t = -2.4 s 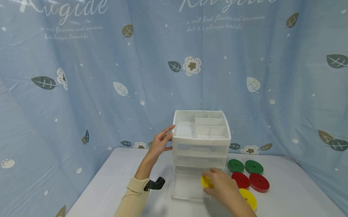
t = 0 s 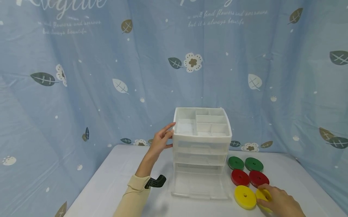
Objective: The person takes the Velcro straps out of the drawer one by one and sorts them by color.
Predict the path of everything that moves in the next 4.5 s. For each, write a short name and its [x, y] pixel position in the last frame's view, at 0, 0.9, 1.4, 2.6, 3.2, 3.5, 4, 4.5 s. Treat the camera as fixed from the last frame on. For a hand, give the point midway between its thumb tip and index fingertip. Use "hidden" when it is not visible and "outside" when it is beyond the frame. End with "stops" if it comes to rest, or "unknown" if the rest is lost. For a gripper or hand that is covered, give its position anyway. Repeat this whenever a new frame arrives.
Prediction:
clear plastic drawer: [200, 183] [200, 183] [200, 183] [200, 183] [201, 183] [201, 183] [200, 178] [200, 171]
right hand: [258, 203] [257, 200] [232, 192] [199, 198] [200, 195] [200, 195] [201, 186] [199, 175]

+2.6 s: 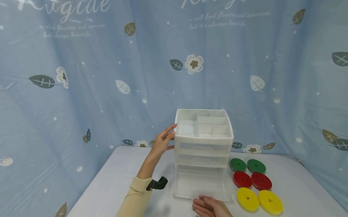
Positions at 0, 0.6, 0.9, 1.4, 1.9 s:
clear plastic drawer: [202, 185] [202, 184] [202, 185] [201, 179] [201, 173]
right hand: [200, 200] [202, 196] [202, 196] [203, 188] [201, 177]

